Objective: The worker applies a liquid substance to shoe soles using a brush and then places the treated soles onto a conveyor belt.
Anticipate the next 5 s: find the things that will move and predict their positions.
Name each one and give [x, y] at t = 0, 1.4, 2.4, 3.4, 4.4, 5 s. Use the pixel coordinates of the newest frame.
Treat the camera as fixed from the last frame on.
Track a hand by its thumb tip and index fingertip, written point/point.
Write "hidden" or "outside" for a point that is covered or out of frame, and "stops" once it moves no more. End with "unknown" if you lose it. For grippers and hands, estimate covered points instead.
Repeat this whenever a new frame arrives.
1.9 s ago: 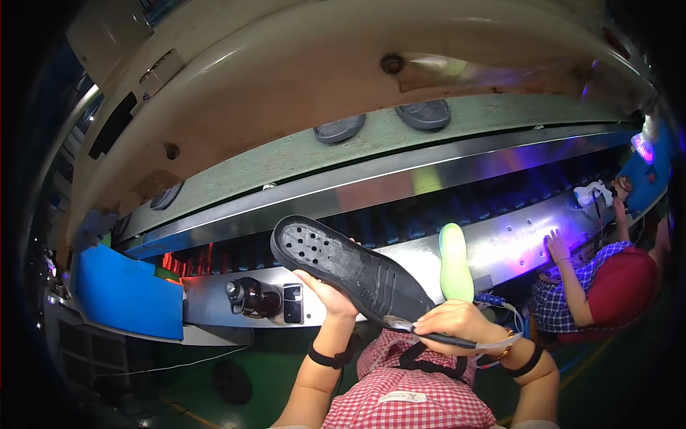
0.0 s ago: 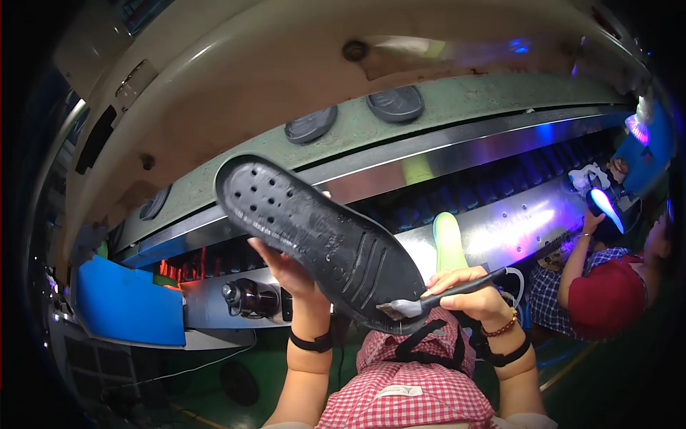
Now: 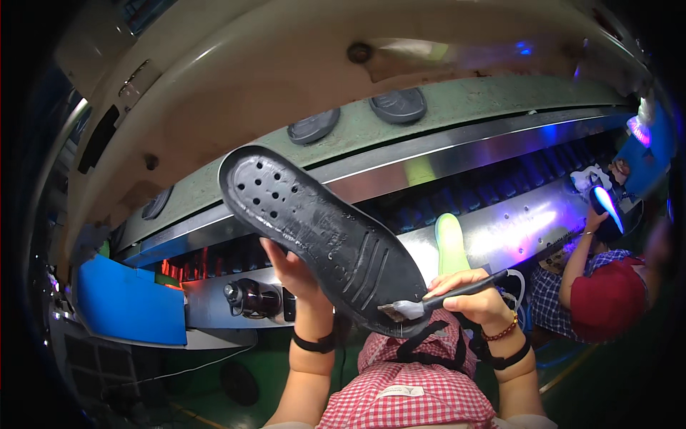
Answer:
black-handled glue brush with tube: [442, 298] [418, 311] [452, 324] [479, 288] [436, 310] [458, 266]
black shoe sole with red accent: [324, 239] [385, 209] [423, 275] [406, 275] [417, 256] [410, 264]
left hand: [254, 242]/[299, 205] [329, 273]/[368, 244] [389, 281]/[409, 282] [361, 288]/[380, 288] [388, 271]/[408, 270] [386, 280]/[408, 277]
right hand: [447, 306]/[437, 295] [413, 327]/[401, 316] [455, 330]/[435, 330] [480, 297]/[463, 291] [422, 309]/[419, 303] [453, 262]/[451, 257]

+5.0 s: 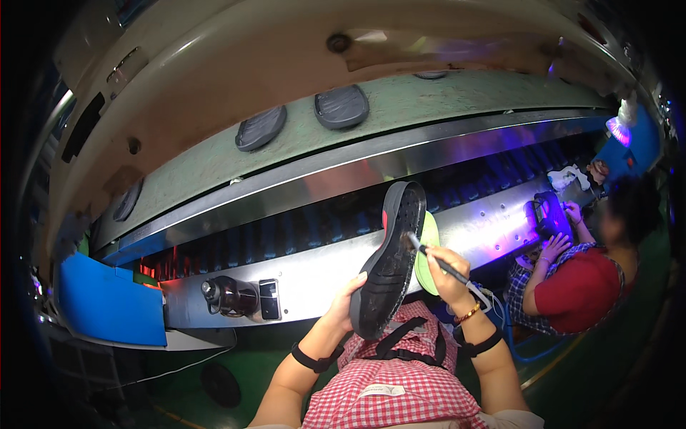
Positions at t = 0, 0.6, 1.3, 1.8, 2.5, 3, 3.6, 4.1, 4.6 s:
black-handled glue brush with tube: [437, 261] [404, 282] [416, 302] [466, 264] [469, 276] [481, 279] [480, 278] [456, 256] [476, 256]
black shoe sole with red accent: [389, 260] [383, 271] [387, 260] [365, 271] [451, 149] [473, 91] [459, 97] stops
black shoe sole with red accent: hidden hidden hidden hidden hidden hidden hidden [387, 131] [370, 178]
left hand: [366, 274]/[387, 272] [366, 279]/[388, 279] [359, 266]/[387, 270] [345, 263]/[376, 268] [440, 131]/[473, 143] [452, 59]/[473, 79] [424, 67]/[405, 63] [352, 156]/[347, 149] [328, 218]/[371, 201]
right hand: [432, 257]/[430, 252] [399, 286]/[399, 271] [414, 313]/[408, 301] [469, 266]/[461, 255] [475, 278]/[469, 269] [485, 278]/[480, 269] [482, 277]/[476, 269] [457, 259]/[452, 250] [466, 256]/[465, 245]

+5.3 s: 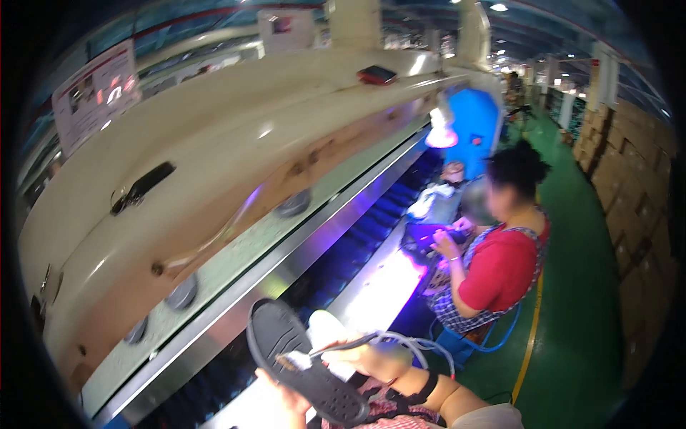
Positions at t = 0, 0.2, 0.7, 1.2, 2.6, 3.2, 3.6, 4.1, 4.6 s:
black-handled glue brush with tube: [327, 350] [332, 345] [321, 341] [301, 345] [317, 382] [330, 386] [347, 376] [341, 367] [342, 381]
black shoe sole with red accent: [302, 365] [307, 364] [307, 373] [312, 373] [262, 359] [224, 366] [223, 364] [233, 355] [296, 322]
left hand: [256, 374]/[297, 352] [267, 370]/[310, 349] [261, 379]/[310, 351] [272, 377]/[307, 355] [225, 383]/[263, 343] [199, 398]/[225, 344] [193, 398]/[220, 343] [200, 388]/[231, 337] [270, 379]/[291, 357]
right hand: [326, 360]/[314, 356] [334, 352]/[324, 347] [319, 345]/[311, 339] [293, 351]/[288, 344] [318, 388]/[307, 383] [336, 393]/[322, 390] [346, 384]/[332, 379] [345, 375]/[332, 369] [348, 394]/[334, 393]

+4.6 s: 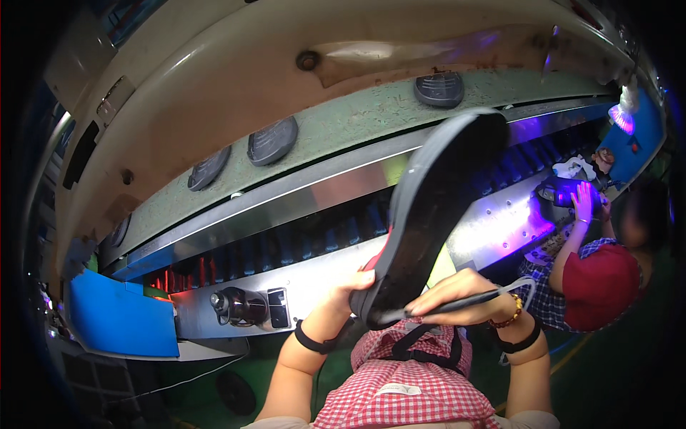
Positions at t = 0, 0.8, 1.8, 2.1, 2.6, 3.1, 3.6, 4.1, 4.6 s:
black-handled glue brush with tube: [437, 308] [459, 307] [468, 313] [430, 279] [431, 332] [426, 306] [442, 303] [440, 317] [428, 298]
black shoe sole with red accent: [427, 214] [417, 271] [362, 266] [385, 285] [352, 275] [340, 268] [321, 263] [316, 259] [338, 222]
left hand: [363, 267]/[395, 251] [377, 274]/[395, 274] [308, 260]/[342, 244] [338, 254]/[398, 247] [296, 266]/[349, 240] [282, 268]/[331, 221] [256, 276]/[300, 214] [244, 280]/[292, 210] [304, 288]/[359, 238]
right hand: [432, 325]/[421, 317] [458, 317]/[442, 312] [462, 326]/[454, 310] [423, 287]/[417, 275] [426, 340]/[419, 334] [420, 312]/[416, 303] [441, 316]/[431, 304] [439, 329]/[428, 318] [430, 305]/[420, 296]

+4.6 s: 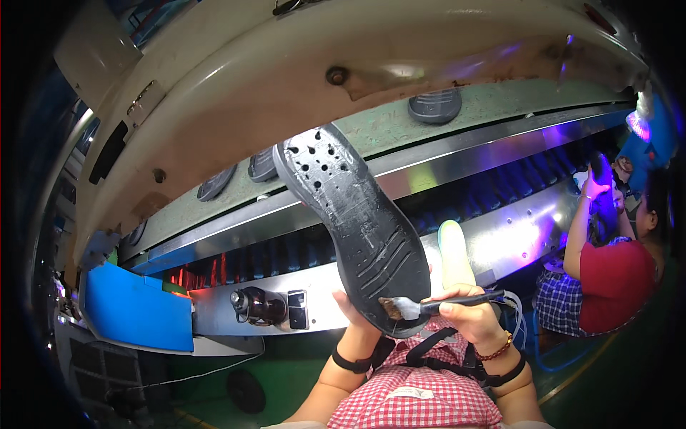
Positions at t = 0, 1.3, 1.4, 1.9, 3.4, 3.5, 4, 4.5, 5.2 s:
black-handled glue brush with tube: [442, 305] [447, 337] [444, 328] [467, 325] [485, 253] [461, 269] [501, 284] [501, 285] [514, 274]
black shoe sole with red accent: [359, 227] [437, 257] [442, 268] [431, 282] [438, 280] [432, 284] [423, 280] [405, 288] [408, 185]
left hand: [323, 289]/[379, 244] [392, 269]/[411, 267] [401, 274]/[421, 277] [398, 285]/[412, 286] [408, 276]/[440, 277] [402, 280]/[433, 282] [394, 272]/[423, 274] [377, 286]/[405, 285] [337, 202]/[393, 187]
right hand: [443, 312]/[434, 303] [445, 346]/[429, 340] [442, 341]/[427, 335] [466, 333]/[450, 333] [479, 251]/[480, 244] [458, 269]/[458, 261] [505, 287]/[499, 279] [504, 286]/[501, 279] [515, 272]/[513, 267]

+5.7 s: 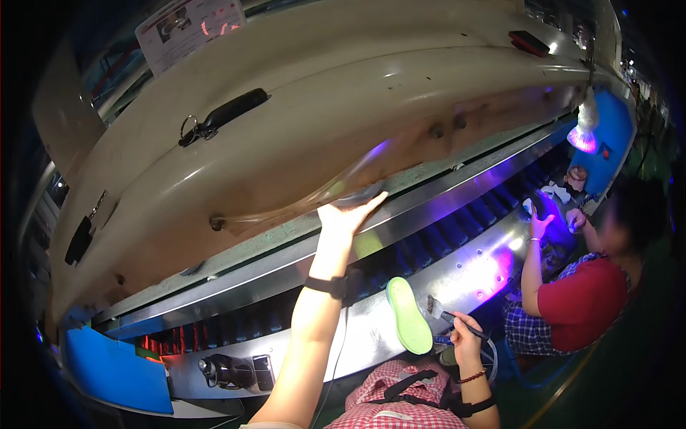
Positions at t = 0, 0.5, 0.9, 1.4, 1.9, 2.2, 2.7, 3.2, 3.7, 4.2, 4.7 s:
black-handled glue brush with tube: [456, 322] [451, 319] [444, 316] [434, 328] [420, 331] [416, 320] [416, 326] [394, 338] [378, 320] [351, 325] [374, 355]
black shoe sole with red accent: [359, 195] hidden hidden hidden hidden [301, 203] stops
black shoe sole with red accent: hidden hidden hidden hidden hidden [242, 278] [263, 330] [336, 333] [356, 347] [361, 344] [348, 346]
left hand: [324, 183]/[352, 172] [347, 172]/[367, 178] [337, 187]/[341, 187] [256, 233]/[245, 231] [249, 233]/[238, 228] [208, 317]/[213, 312] [229, 346]/[275, 323] [299, 350]/[344, 325] [308, 340]/[358, 321] [318, 341]/[353, 324] [304, 336]/[347, 321]
right hand: [457, 322]/[455, 317] [450, 318]/[448, 312] [442, 314]/[439, 309] [437, 328]/[434, 323] [420, 332]/[415, 326] [410, 327]/[409, 316] [413, 330]/[410, 321] [394, 344]/[388, 331] [374, 324]/[368, 316] [347, 330]/[344, 321] [370, 364]/[364, 353]

